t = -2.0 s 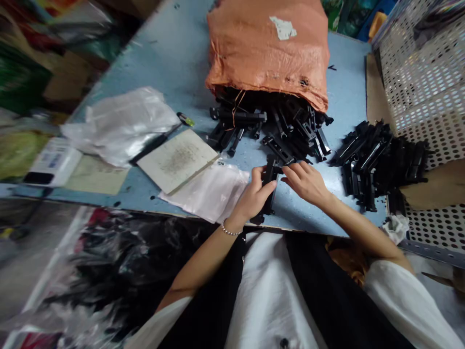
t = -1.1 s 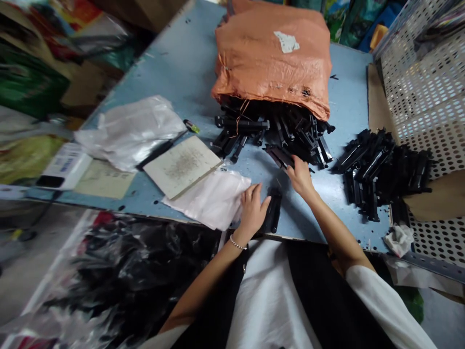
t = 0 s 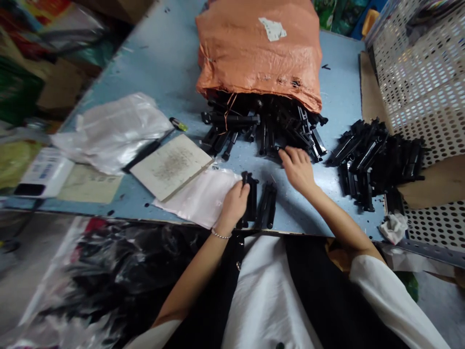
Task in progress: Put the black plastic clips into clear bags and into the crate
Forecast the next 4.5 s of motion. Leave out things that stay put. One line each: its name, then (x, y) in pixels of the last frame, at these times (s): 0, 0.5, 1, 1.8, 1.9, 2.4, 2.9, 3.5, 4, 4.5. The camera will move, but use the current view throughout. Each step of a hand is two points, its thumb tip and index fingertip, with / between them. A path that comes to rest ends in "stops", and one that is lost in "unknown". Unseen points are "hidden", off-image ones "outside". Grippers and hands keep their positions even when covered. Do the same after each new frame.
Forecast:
pair of black plastic clips: (278, 153) (265, 184) (254, 173) hidden hidden hidden (259, 200) stops
pair of black plastic clips: hidden hidden hidden (267, 176) (269, 182) (257, 190) (274, 204) stops
pair of black plastic clips: hidden hidden hidden hidden hidden hidden (301, 142) (270, 181) (258, 185) (272, 201)
left hand: (250, 185)/(251, 186) (270, 181)/(269, 167) (252, 172)/(249, 166) (273, 179)/(270, 167) (276, 185)/(275, 172) (261, 182)/(264, 173) (257, 198)/(256, 189) (278, 181)/(278, 175) (266, 173)/(266, 177) (281, 188)/(283, 191)
right hand: (283, 166)/(280, 162) (277, 182)/(278, 180) (256, 212)/(265, 213) (280, 198)/(277, 185) (284, 187)/(281, 177) (261, 213)/(270, 212) (297, 150)/(303, 146) (288, 182)/(287, 183) (265, 212)/(268, 206) (282, 188)/(286, 185)

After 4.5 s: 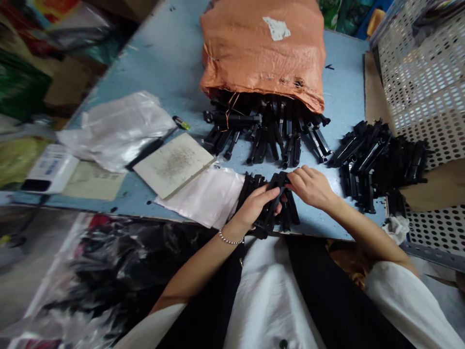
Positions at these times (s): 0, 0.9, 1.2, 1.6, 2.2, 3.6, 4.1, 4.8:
pair of black plastic clips: (246, 192) (246, 192) (251, 196) (255, 199) (257, 201) (257, 201) (252, 205) (230, 207)
pair of black plastic clips: (259, 200) (259, 200) (265, 207) (270, 201) (270, 206) stops
pair of black plastic clips: (272, 202) (313, 199) (315, 212) (314, 199) (321, 201) (328, 201) stops
left hand: (282, 188)/(283, 191) (322, 205)/(321, 185) (272, 203)/(275, 185) (277, 206)/(267, 186) (209, 205)/(200, 192) (204, 197)/(200, 197) (207, 197)/(205, 198) (198, 197)/(200, 183)
right hand: (283, 188)/(287, 186) (317, 163)/(317, 153) (312, 188)/(314, 174) (310, 193)/(304, 180) (320, 195)/(320, 180) (249, 225)/(250, 214) (255, 216)/(255, 205) (234, 212)/(235, 211)

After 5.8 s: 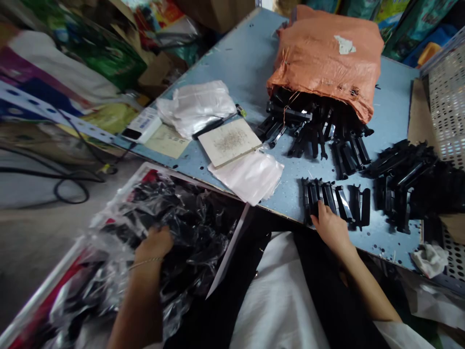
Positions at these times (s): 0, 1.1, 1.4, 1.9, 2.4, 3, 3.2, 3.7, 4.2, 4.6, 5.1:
pair of black plastic clips: (311, 200) (287, 192) (297, 191) (295, 191) (281, 189) (256, 183) (235, 204) hidden hidden hidden hidden
pair of black plastic clips: (328, 198) (328, 198) (328, 198) (328, 198) (328, 198) (328, 198) (328, 198) (325, 202) (324, 200) (294, 185) (267, 187)
clear plastic bag: (251, 174) (254, 175) (255, 174) (254, 174) (254, 172) (255, 178) (238, 200) (155, 238) hidden hidden hidden
left hand: (178, 226)/(176, 230) (259, 181)/(257, 177) (260, 181)/(260, 184) (263, 180)/(264, 183) (263, 191)/(277, 179) (268, 211)/(270, 198) (230, 207)/(230, 201) (166, 236)/(158, 239) (258, 178)/(256, 180) (257, 174)/(253, 177) (242, 177)/(253, 166)
right hand: (314, 215)/(319, 204) (299, 205)/(293, 203) (310, 207)/(300, 203) (310, 207)/(298, 204) (287, 200)/(282, 201) (260, 201)/(260, 205) (276, 220)/(266, 218) (331, 213)/(337, 208) (329, 214)/(328, 207) (300, 205)/(298, 206) (280, 202)/(277, 202)

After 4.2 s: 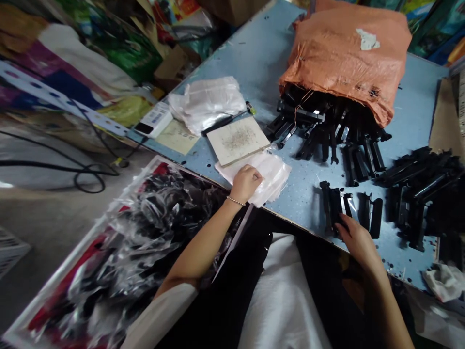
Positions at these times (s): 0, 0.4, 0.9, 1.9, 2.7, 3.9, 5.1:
pair of black plastic clips: (351, 207) (351, 207) (351, 207) (351, 207) (351, 207) (345, 210) (323, 202)
pair of black plastic clips: (332, 207) (302, 192) (274, 192) hidden hidden hidden hidden
clear plastic bag: (262, 176) (263, 178) (262, 177) (157, 221) hidden hidden hidden
clear plastic bag: hidden hidden hidden hidden (222, 217) (296, 196) (304, 174)
left hand: (264, 180)/(263, 181) (263, 176)/(260, 178) (248, 178)/(260, 168) (169, 232)/(168, 225) (232, 214)/(230, 218) (288, 193)/(282, 194) (291, 201)/(292, 200)
right hand: (336, 223)/(336, 215) (307, 213)/(305, 212) (285, 208)/(282, 207) (280, 220)/(273, 213) (288, 220)/(283, 216) (345, 214)/(350, 213) (321, 217)/(314, 220)

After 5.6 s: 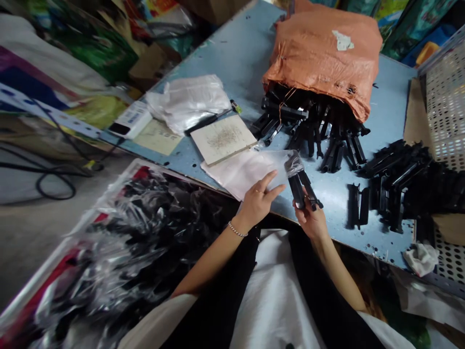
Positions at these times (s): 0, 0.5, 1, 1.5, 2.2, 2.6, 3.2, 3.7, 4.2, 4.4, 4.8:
pair of black plastic clips: (302, 184) (291, 183) hidden hidden hidden hidden hidden hidden hidden hidden hidden
pair of black plastic clips: (357, 206) (357, 206) (356, 206) (332, 202) (325, 193) (322, 195) (251, 188) (261, 179) (185, 199) (115, 222) hidden
clear plastic bag: (289, 165) (292, 179) (140, 228) (161, 222) hidden hidden hidden hidden hidden hidden hidden
clear plastic bag: (240, 174) (240, 174) (240, 174) (240, 174) (249, 173) (247, 171) (242, 168) (253, 172) (169, 201) (116, 219) (168, 209)
left hand: (267, 189)/(281, 183) (287, 215)/(304, 199) (150, 220)/(142, 233) (177, 218)/(163, 228) (247, 174)/(243, 173) (245, 178)/(251, 170) (230, 182)/(241, 160) (260, 209)/(278, 197) (176, 207)/(185, 195) (122, 222)/(128, 213) (182, 210)/(181, 203)
right hand: (305, 199)/(299, 190) (293, 201)/(296, 197) (351, 198)/(356, 192) (339, 204)/(325, 198) (330, 207)/(331, 198) (324, 213)/(323, 211) (258, 201)/(258, 200) (268, 196)/(270, 196) (232, 213)/(228, 199) (248, 203)/(246, 198) (297, 207)/(297, 201)

